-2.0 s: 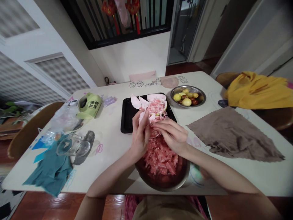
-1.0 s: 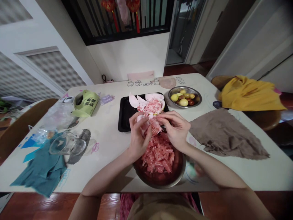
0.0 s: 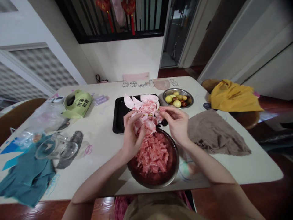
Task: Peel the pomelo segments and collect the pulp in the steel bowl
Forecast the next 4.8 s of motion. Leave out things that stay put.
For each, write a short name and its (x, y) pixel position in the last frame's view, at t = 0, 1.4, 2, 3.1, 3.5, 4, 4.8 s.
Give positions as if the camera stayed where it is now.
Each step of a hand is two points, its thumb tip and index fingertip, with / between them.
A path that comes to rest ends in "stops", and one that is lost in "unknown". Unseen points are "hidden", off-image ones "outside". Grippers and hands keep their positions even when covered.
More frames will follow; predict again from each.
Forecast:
pink pomelo segment with white membrane: (144, 125) (123, 116) stops
small piece of pink pomelo pulp: (161, 112) (148, 122) (146, 126) (150, 129) (150, 130) (151, 128) (149, 127)
left hand: (143, 126)/(142, 115) (142, 123)/(144, 116) (146, 129)/(146, 128) (148, 132)/(148, 131) (147, 131)/(148, 131) (150, 135)/(149, 129) (151, 133)/(147, 123)
right hand: (160, 112)/(160, 109) (151, 120)/(149, 117) (150, 129)/(149, 126) (152, 131)/(151, 129) (152, 130)/(151, 129) (153, 127)/(152, 126) (153, 128)/(150, 127)

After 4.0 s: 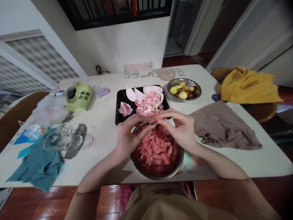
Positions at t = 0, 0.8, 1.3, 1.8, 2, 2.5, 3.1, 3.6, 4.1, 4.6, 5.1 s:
small piece of pink pomelo pulp: (155, 121) (153, 121) (153, 123) (154, 122) (153, 122) (155, 123) (153, 125) (154, 126) (154, 129) (154, 127) (156, 126)
left hand: (154, 128)/(153, 122) (155, 127)/(151, 116) (151, 124)/(152, 120) (145, 124)/(148, 123) (146, 127)/(151, 124) (152, 127)/(152, 124) (150, 126)/(150, 127) (150, 127)/(150, 130) (150, 130)/(150, 133) (149, 128)/(150, 133) (142, 121)/(141, 127)
right hand: (157, 121)/(157, 119) (158, 121)/(154, 120) (151, 127)/(151, 117) (156, 124)/(157, 124) (155, 124)/(156, 120) (154, 127)/(155, 122) (154, 128)/(157, 124) (154, 127)/(156, 126) (157, 129)/(157, 130) (157, 126)/(158, 128) (163, 129)/(153, 130)

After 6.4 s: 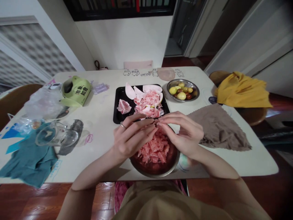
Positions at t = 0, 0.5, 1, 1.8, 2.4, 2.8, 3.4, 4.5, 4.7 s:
small piece of pink pomelo pulp: (157, 123) (158, 122) (157, 123) (155, 125) (162, 118) (158, 125) hidden hidden hidden
left hand: (153, 130)/(156, 127) (155, 129)/(158, 122) (150, 128)/(156, 124) (141, 118)/(148, 115) (149, 125)/(153, 125) (148, 123)/(149, 123) (143, 117)/(146, 117) (139, 113)/(141, 111) (135, 109)/(136, 106)
right hand: (162, 124)/(160, 123) (162, 123)/(162, 120) (159, 127)/(156, 126) (156, 127)/(158, 125) (162, 123)/(164, 116) (158, 129)/(157, 126) (151, 126)/(147, 129) (153, 110)/(152, 110) (155, 107)/(152, 106)

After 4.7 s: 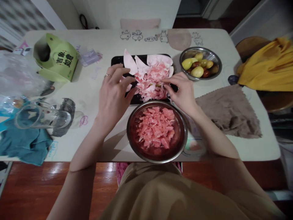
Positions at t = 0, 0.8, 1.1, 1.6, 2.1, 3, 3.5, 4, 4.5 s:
pink pomelo segment with white membrane: hidden (124, 84) (124, 82) (133, 69) (175, 83) (153, 58) (143, 64) (143, 68) (149, 72)
left hand: (137, 87)/(139, 83) (129, 92)/(129, 78) (124, 91)/(130, 87) (132, 83)/(137, 74) (151, 103)/(177, 95) (146, 77)/(142, 57) (138, 68)/(131, 49) (144, 78)/(144, 60) (144, 77)/(144, 65)
right hand: (164, 85)/(159, 84) (166, 85)/(160, 85) (167, 84)/(160, 85) (167, 85)/(160, 85) (172, 82)/(167, 79) (161, 57)/(162, 55) (146, 76)/(151, 67) (153, 76)/(145, 60) (154, 69)/(155, 61)

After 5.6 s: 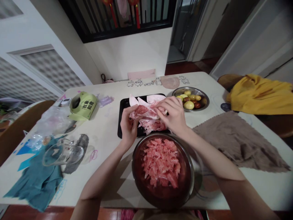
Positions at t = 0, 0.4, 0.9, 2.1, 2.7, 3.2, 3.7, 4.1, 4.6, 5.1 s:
pink pomelo segment with white membrane: (143, 112) (137, 110) (142, 115) (135, 109) (138, 110) (141, 112) (142, 112) (142, 113) (140, 113) (141, 116)
left hand: (140, 116)/(137, 108) (135, 113)/(131, 105) (144, 119)/(143, 111) (132, 110)/(126, 104) (135, 112)/(131, 105) (139, 115)/(135, 107) (139, 115)/(136, 108) (139, 115)/(136, 108) (139, 117)/(134, 111) (145, 121)/(133, 115)
right hand: (157, 108)/(156, 110) (153, 128)/(154, 129) (151, 120)/(146, 114) (160, 107)/(156, 111) (157, 110)/(153, 109) (158, 111)/(154, 112) (158, 114)/(154, 112) (157, 111)/(153, 110) (150, 115)/(150, 114) (154, 116)/(151, 118)

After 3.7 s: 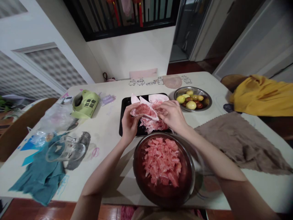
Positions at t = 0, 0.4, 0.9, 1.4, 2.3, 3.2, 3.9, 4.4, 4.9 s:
pink pomelo segment with white membrane: (144, 111) (144, 112) (142, 112) (143, 115) (144, 116) (135, 118) (141, 109) (138, 112) (141, 115)
left hand: (141, 114)/(139, 106) (141, 114)/(139, 107) (141, 116)/(136, 110) (147, 120)/(135, 114) (146, 119)/(140, 111) (128, 115)/(131, 114) (135, 103)/(138, 104) (131, 104)/(134, 107) (138, 106)/(135, 113)
right hand: (160, 113)/(155, 111) (159, 110)/(155, 109) (152, 114)/(153, 113) (156, 116)/(153, 118) (156, 108)/(155, 108) (148, 123)/(144, 119) (154, 114)/(150, 115) (148, 120)/(143, 112) (153, 121)/(144, 114)

